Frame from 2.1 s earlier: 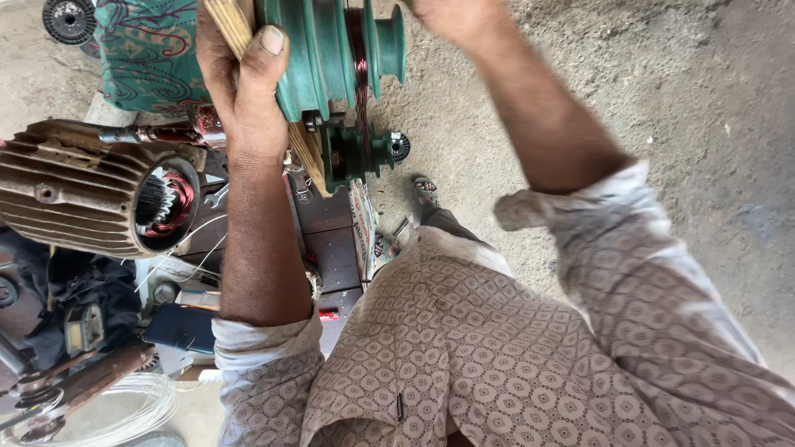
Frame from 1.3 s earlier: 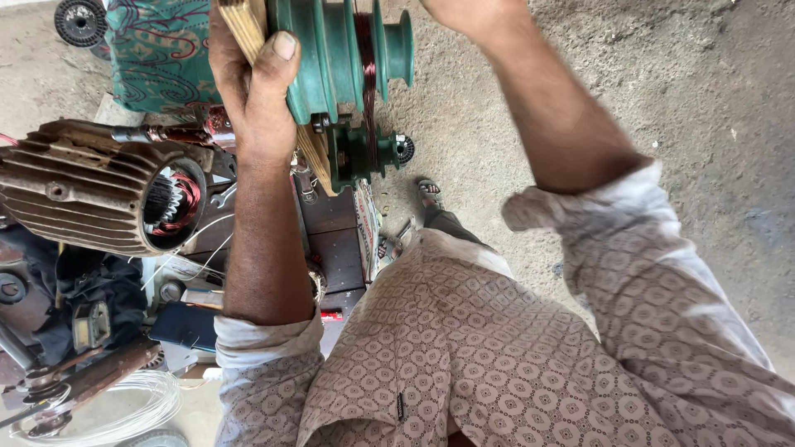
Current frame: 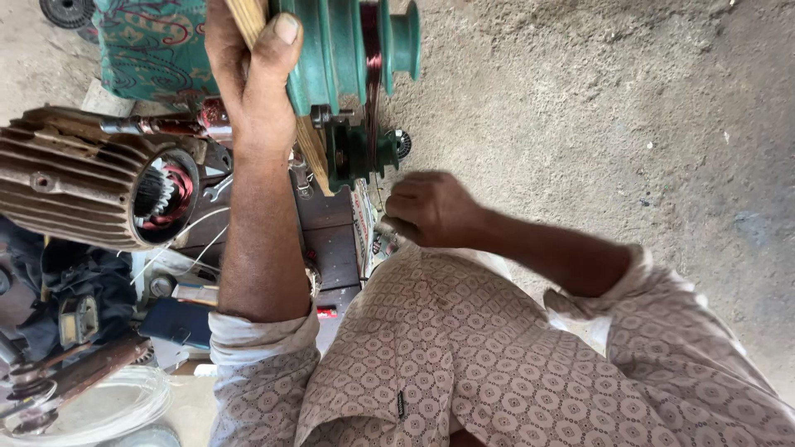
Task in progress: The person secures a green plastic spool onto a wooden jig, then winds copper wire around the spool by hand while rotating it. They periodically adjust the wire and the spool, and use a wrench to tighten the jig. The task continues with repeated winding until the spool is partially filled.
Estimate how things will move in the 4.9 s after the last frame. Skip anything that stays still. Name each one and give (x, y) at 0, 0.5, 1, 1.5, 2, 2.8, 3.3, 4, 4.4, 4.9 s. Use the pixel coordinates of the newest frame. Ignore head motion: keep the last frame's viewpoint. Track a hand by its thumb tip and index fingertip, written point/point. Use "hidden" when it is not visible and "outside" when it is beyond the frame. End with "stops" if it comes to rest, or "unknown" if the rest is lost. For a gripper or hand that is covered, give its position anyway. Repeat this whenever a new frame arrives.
copper wire coil: (373, 67) (377, 68) (370, 79) (379, 69) (374, 67) (371, 66) (370, 66) (378, 68) (365, 90) (374, 68)
left hand: (287, 40)/outside (294, 37)/outside (287, 42)/outside (288, 42)/(269, 3) (284, 37)/outside (286, 30)/outside (285, 31)/outside (284, 39)/(268, 4) (283, 34)/outside (281, 39)/(267, 6)
right hand: (385, 214)/(403, 219) (384, 99)/(391, 109) (415, 65)/(437, 71) (379, 204)/(394, 215) outside unknown

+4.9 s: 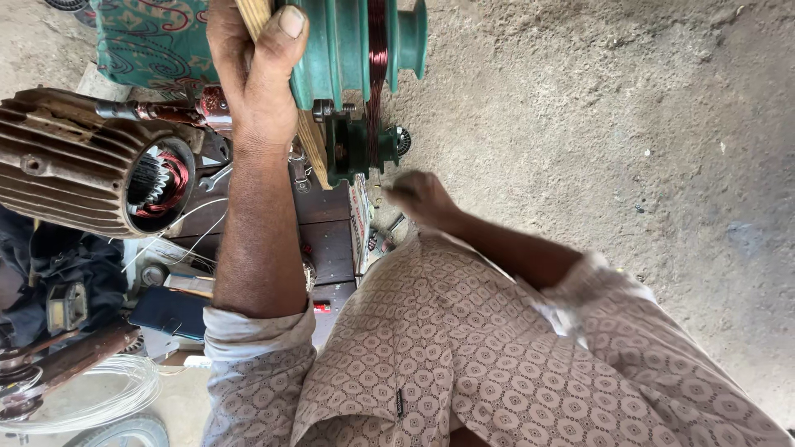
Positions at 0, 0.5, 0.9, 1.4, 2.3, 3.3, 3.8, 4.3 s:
right hand: (383, 184)/(396, 197) outside (378, 180)/(384, 192) (410, 6)/outside unknown

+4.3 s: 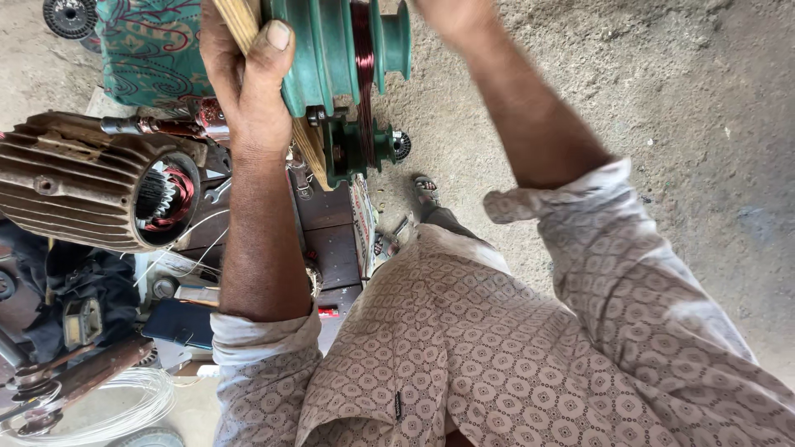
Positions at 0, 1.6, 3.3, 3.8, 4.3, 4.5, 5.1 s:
wooden winding jig with green stepped spools: (314, 60) (310, 63) (310, 49) (311, 31) (314, 5) (315, 27) (310, 11)
left hand: (280, 42)/outside (273, 45)/outside (273, 34)/outside outside outside outside outside
right hand: outside (375, 19)/(398, 31) outside/(392, 8) (376, 219)/(391, 225) (372, 36)/(379, 31) (379, 154)/(389, 167) unknown

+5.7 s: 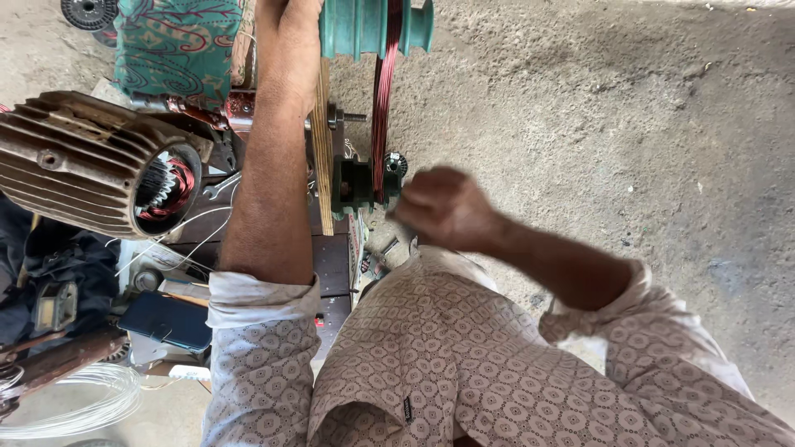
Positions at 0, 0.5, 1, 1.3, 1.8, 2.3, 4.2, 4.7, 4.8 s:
wooden winding jig with green stepped spools: (350, 31) (355, 36) (351, 31) (357, 26) (358, 32) (358, 30) (341, 74) (318, 83) (320, 83)
copper wire coil: (383, 87) (387, 90) (386, 86) (389, 86) (390, 86) (389, 86) (387, 93) (351, 102) (351, 100)
left hand: outside outside outside outside outside outside (327, 94)/(269, 1) (300, 101)/(245, 31) (303, 102)/(248, 28)
right hand: (391, 204)/(397, 208) (389, 104)/(393, 114) (412, 108)/(433, 117) outside/(423, 9) (393, 217)/(410, 226) (400, 68)/(416, 85) outside (384, 100)/(390, 112) (383, 108)/(384, 118)

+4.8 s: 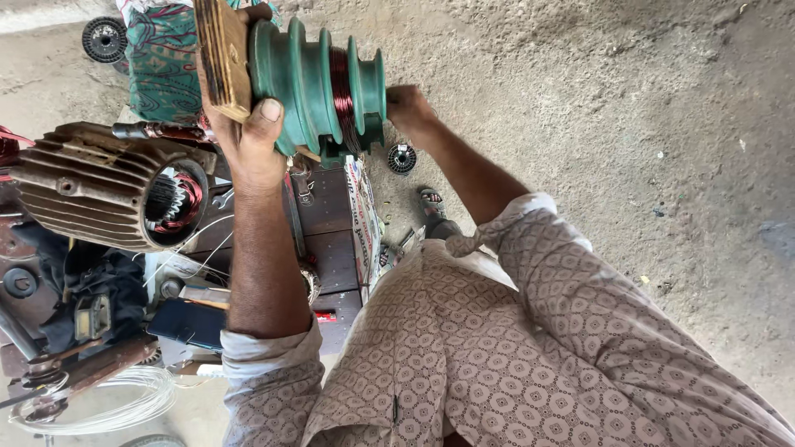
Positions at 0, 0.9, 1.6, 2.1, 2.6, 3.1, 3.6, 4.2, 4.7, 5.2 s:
wooden winding jig with green stepped spools: (293, 87) (307, 88) (305, 83) (312, 73) (312, 75) (317, 73) (318, 72) (314, 61) (312, 70) (306, 70)
copper wire coil: (343, 99) hidden (355, 96) (353, 68) (374, 103) (376, 91) (385, 100) (367, 65) (375, 107) (355, 72)
left hand: (276, 109)/(217, 43) (298, 119)/(220, 53) (294, 114)/(216, 51) (302, 91)/(236, 22) (301, 102)/(228, 34) (308, 100)/(248, 27) (308, 99)/(240, 21) (303, 85)/(249, 17) (298, 90)/(241, 23) (293, 90)/(226, 19)

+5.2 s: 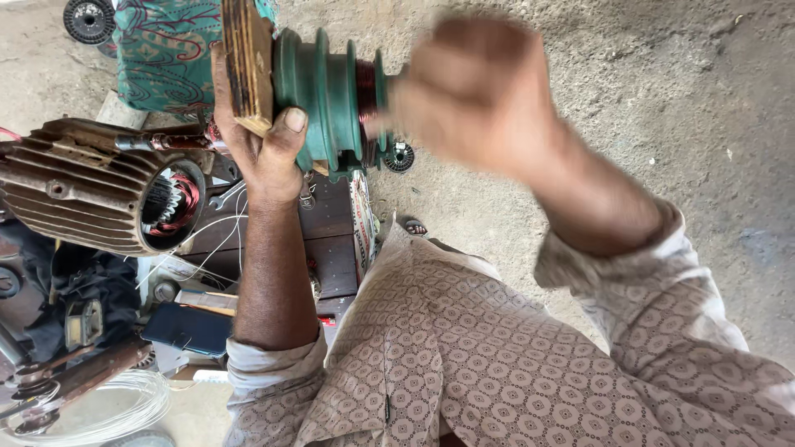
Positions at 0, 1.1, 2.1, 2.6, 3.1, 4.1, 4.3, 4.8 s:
copper wire coil: (366, 104) (379, 112) (374, 113) (380, 116) (376, 114) (374, 114) (377, 116) hidden
right hand: (388, 128)/(425, 111) (392, 42)/(390, 44) (389, 2)/(386, 23) (379, 205)/(393, 212) (384, 48)/(389, 67) (377, 28)/(388, 36) (385, 157)/(391, 169) unknown

